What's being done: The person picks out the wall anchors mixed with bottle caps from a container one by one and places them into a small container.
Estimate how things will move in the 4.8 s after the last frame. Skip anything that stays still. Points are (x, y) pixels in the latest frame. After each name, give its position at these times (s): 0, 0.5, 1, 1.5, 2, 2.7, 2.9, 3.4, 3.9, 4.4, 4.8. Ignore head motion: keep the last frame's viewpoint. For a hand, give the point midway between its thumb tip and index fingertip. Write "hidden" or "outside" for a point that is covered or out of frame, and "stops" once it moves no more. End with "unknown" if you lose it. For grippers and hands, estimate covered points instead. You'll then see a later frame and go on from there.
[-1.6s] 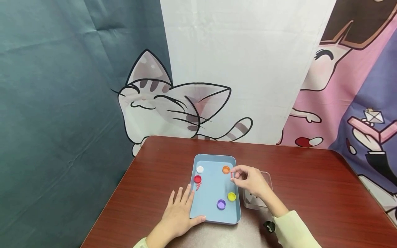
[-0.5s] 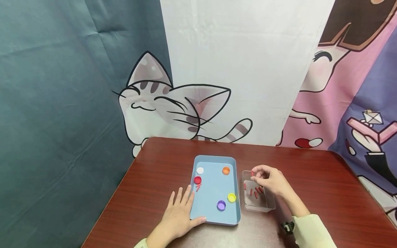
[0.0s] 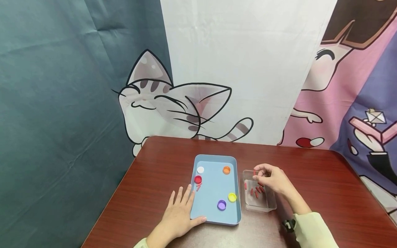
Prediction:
red wall anchor: (255, 174) (252, 183) stops
right hand: (255, 176) (250, 174) (236, 174) (227, 176) (214, 180) (203, 186) (202, 188) (199, 191) stops

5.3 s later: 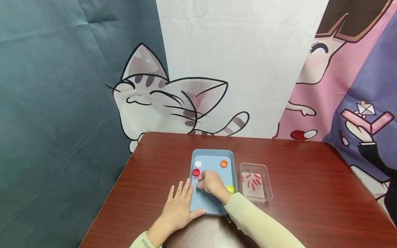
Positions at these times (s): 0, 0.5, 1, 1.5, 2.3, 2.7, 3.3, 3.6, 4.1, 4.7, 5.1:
red wall anchor: (199, 181) (208, 176) (216, 174) (228, 172) (250, 171) (258, 173) (257, 177) (257, 177) hidden hidden hidden
right hand: (199, 186) (208, 181) (215, 177) (228, 175) (250, 174) (258, 177) (263, 180) (262, 178) (251, 176) (236, 173) (224, 173)

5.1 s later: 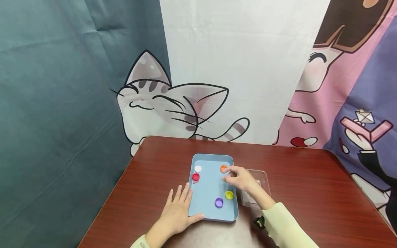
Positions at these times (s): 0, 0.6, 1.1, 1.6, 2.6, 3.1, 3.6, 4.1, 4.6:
red wall anchor: (196, 183) (196, 183) (196, 183) (196, 183) (197, 183) (197, 183) (193, 185) (192, 189) (192, 190)
right hand: (223, 178) (209, 180) (201, 183) (197, 187) (200, 189) (200, 189) (196, 191) (193, 193) (192, 193)

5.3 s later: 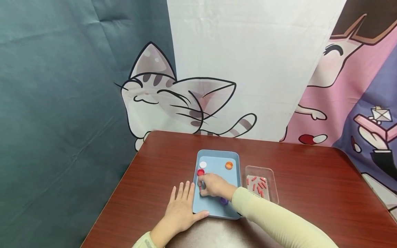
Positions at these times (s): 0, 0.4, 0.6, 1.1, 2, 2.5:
red wall anchor: (200, 186) (204, 182) (208, 182) (218, 181) (248, 178) (262, 178)
right hand: (200, 191) (205, 187) (208, 186) (219, 186) (248, 182) (262, 182)

